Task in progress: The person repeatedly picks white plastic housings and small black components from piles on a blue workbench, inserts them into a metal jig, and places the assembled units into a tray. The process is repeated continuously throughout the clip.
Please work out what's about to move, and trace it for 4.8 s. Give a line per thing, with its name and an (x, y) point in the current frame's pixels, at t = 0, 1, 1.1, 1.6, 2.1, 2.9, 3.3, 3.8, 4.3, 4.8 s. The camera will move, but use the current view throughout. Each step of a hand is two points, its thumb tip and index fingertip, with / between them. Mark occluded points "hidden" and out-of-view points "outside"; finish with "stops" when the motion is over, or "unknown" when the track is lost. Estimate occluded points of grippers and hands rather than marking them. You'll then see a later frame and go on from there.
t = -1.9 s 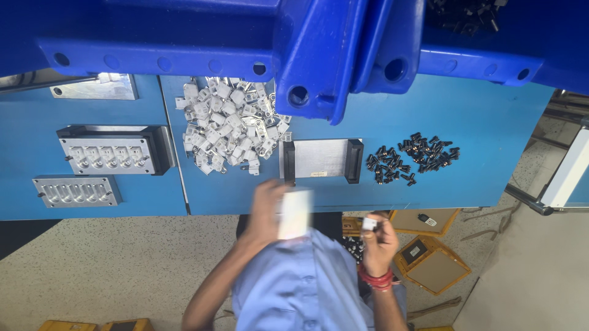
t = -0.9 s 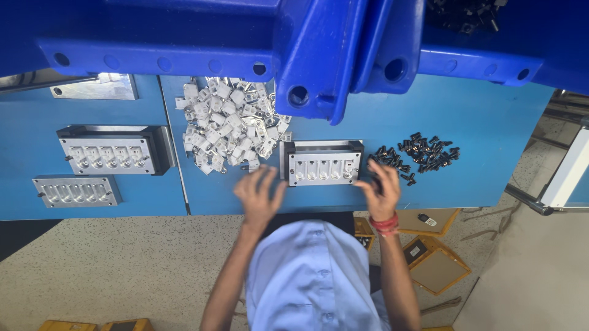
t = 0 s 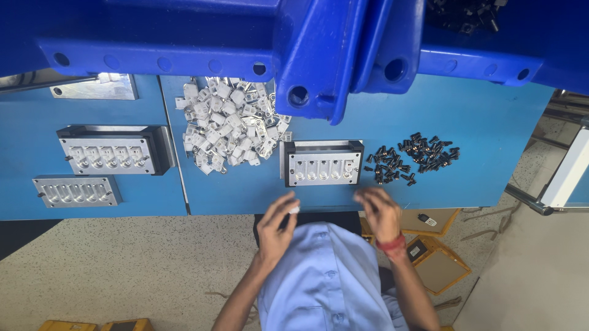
white plastic housing: (294, 210) (304, 225) (302, 217) (338, 171) stops
white plastic housing: hidden hidden hidden hidden (259, 178) (324, 225) (311, 224) (304, 223) (310, 218) (306, 214)
small black screwdriver: (354, 204) (315, 232) (321, 227) (349, 206) (372, 189) hidden hidden (329, 233) hidden hidden
left hand: (296, 211)/(299, 200) (308, 229)/(313, 213) (308, 228)/(312, 206) (259, 173)/(253, 164) (259, 188)/(257, 176) (324, 229)/(328, 214) (312, 226)/(317, 211) (310, 230)/(312, 215) (316, 221)/(318, 207) (313, 237)/(315, 208)
right hand: (357, 200)/(356, 196) (321, 253)/(318, 245) (323, 247)/(322, 236) (333, 184)/(342, 166) (361, 183)/(370, 171) (330, 231)/(332, 222) (317, 233)/(318, 220) (310, 238)/(317, 228) (343, 247)/(337, 238) (324, 243)/(325, 228)

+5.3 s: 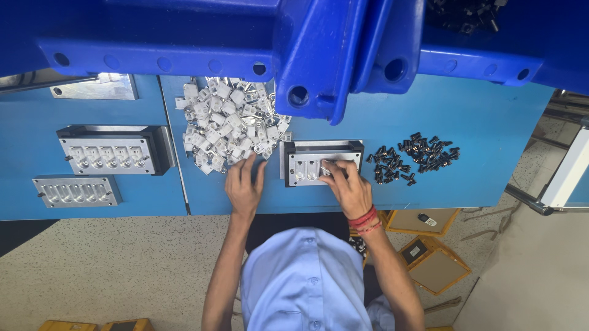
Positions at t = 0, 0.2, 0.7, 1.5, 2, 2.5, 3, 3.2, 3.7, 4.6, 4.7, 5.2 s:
white plastic housing: hidden hidden hidden (293, 214) (303, 215) (302, 213) (314, 169) stops
small black screwdriver: hidden hidden hidden hidden hidden (315, 231) (385, 243) (416, 225) (415, 195) hidden hidden hidden
left hand: (264, 164)/(253, 156) (264, 162)/(254, 159) (267, 164)/(257, 155) (288, 213)/(299, 202) (310, 219)/(310, 204) (304, 218)/(308, 203) (321, 181)/(312, 160) (299, 158)/(301, 141) (276, 153)/(283, 138) (307, 229)/(311, 214) (307, 225)/(309, 212) (312, 218)/(316, 207)
right hand: (321, 181)/(326, 163) (335, 179)/(341, 161) (357, 182)/(364, 170) (311, 231)/(308, 222) (333, 225)/(329, 218) (323, 257)/(321, 247) (373, 234)/(377, 230) (409, 212)/(406, 205) (404, 188)/(415, 182) (318, 231)/(315, 227) (317, 228)/(313, 223) (333, 245)/(328, 240)

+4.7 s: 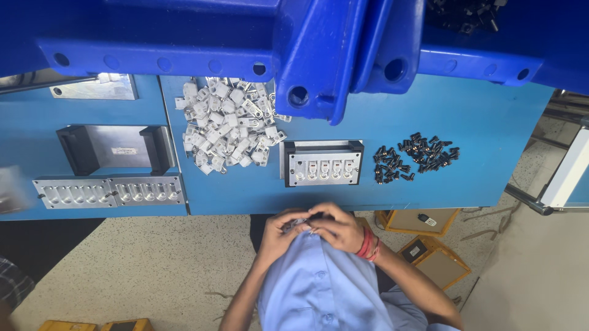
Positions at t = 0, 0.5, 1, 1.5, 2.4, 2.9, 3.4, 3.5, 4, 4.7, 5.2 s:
metal five-slot jig plate: (324, 168) (324, 168) (324, 168) (324, 168) (324, 168) (324, 168) (324, 168) (324, 168) (183, 200) (107, 156) (107, 156)
metal five-slot jig plate: (147, 191) (147, 191) (147, 191) (147, 191) (147, 191) (147, 191) (147, 191) (147, 191) (147, 191) (150, 192) (322, 176)
white plastic housing: (300, 222) (309, 215) (295, 215) (295, 211) (311, 201) (303, 191) (300, 167) (300, 168) hidden hidden hidden
left hand: (307, 225)/(309, 212) (312, 217)/(315, 207) (302, 220)/(306, 206) (298, 219)/(303, 204) (250, 214)/(243, 192) (231, 208)/(223, 187) (307, 211)/(309, 196) (310, 199)/(314, 190) (185, 208)/(178, 210) (181, 208)/(152, 175) (343, 201)/(330, 157)
right hand: (316, 227)/(313, 222) (333, 245)/(328, 239) (312, 242)/(309, 237) (311, 236)/(304, 227) (304, 213)/(314, 195) (298, 201)/(306, 185) (294, 180)/(300, 163) (298, 183)/(304, 165) (371, 194)/(381, 182) (308, 212)/(315, 202) (359, 216)/(362, 208)

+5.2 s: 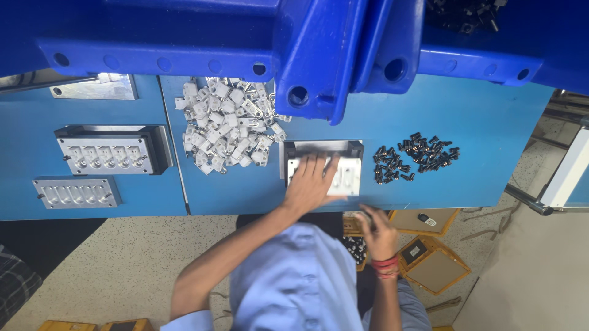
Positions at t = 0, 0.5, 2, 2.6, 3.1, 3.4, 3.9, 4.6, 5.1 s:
white plastic housing: hidden hidden (321, 217) (314, 215) (301, 167) stops
white plastic housing: hidden hidden (272, 177) (272, 177) (272, 177) (273, 178) (317, 207) (296, 214) (300, 210)
small black screwdriver: hidden (432, 195) hidden hidden hidden (364, 200) hidden hidden hidden
left hand: (345, 201)/(332, 156) (299, 122)/(298, 102) (321, 222)/(327, 206) (317, 230)/(323, 206) (269, 189)/(270, 178) (275, 186)/(271, 180) (325, 214)/(320, 201) (299, 220)/(303, 205) (302, 217)/(307, 202)
right hand: (360, 216)/(364, 207) (421, 187)/(424, 180) (343, 212)/(343, 206) (330, 244)/(331, 230) (295, 180)/(303, 162) (349, 191)/(355, 182) (369, 183)/(374, 177) (307, 220)/(307, 213) (315, 239)/(311, 231)

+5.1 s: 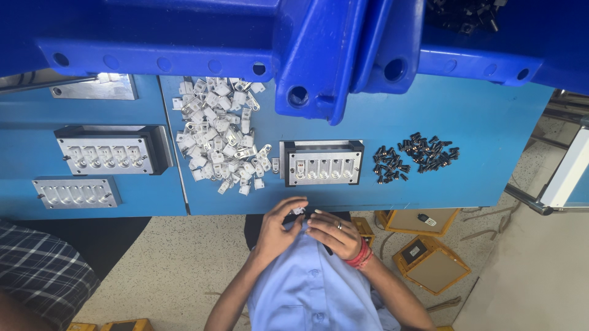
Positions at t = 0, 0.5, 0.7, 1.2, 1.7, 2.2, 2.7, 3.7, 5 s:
white plastic housing: (298, 211) (324, 203) (312, 170) stops
white plastic housing: hidden hidden hidden (231, 186) (303, 208) (304, 216) (294, 211) (325, 168) (325, 168)
white plastic housing: hidden hidden hidden hidden hidden hidden hidden (276, 179) (308, 213)
small black screwdriver: hidden (335, 211) (350, 205) (383, 193) (368, 211) (352, 231) (332, 255) (386, 176) hidden
left hand: (301, 218)/(305, 203) (300, 216)/(298, 192) (268, 183)/(262, 166) (235, 184)/(224, 180) (305, 214)/(305, 199) (309, 220)/(310, 204) (299, 223)/(304, 200) (282, 186)/(270, 179) (310, 220)/(314, 203)
right hand: (313, 240)/(309, 232) (317, 213)/(323, 195) (307, 183)/(314, 166) (368, 183)/(376, 177) (351, 213)/(352, 207) (331, 223)/(327, 215) (313, 237)/(313, 227) (374, 171)/(382, 164) (329, 245)/(324, 237)

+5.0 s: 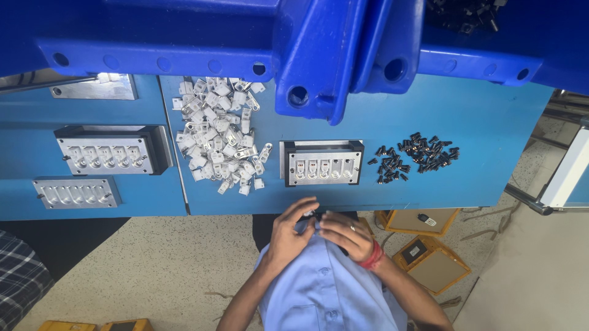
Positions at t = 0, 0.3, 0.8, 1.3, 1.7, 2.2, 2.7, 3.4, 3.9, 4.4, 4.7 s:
white plastic housing: (308, 213) (321, 218) (337, 168) stops
white plastic housing: (265, 153) (265, 153) (267, 153) (296, 213) (307, 210) (311, 218) (306, 214) (326, 207) (349, 168) stops
white plastic housing: hidden hidden hidden (259, 183) (259, 183) (259, 183) (259, 183) (259, 183) (260, 185) (309, 212) (313, 215)
small black screwdriver: hidden (339, 223) (351, 175) (342, 192) (335, 205) (326, 222) (321, 225) (338, 215) (388, 180) hidden hidden
left hand: (311, 221)/(314, 203) (317, 245)/(320, 206) (264, 176)/(272, 156) (301, 210)/(294, 210) (315, 214)/(313, 201) (306, 227)/(312, 209) (308, 218)/(313, 203) (306, 229)/(301, 199) (264, 190)/(258, 177) (316, 218)/(312, 206) (314, 219)/(319, 204)
right hand: (330, 245)/(324, 237) (322, 236)/(327, 219) (341, 179)/(351, 164) (370, 168)/(376, 164) (368, 172)/(373, 163) (312, 225)/(316, 219) (329, 248)/(324, 239) (324, 211)/(330, 196) (372, 167)/(380, 157) (378, 162)/(380, 155) (328, 227)/(327, 218)

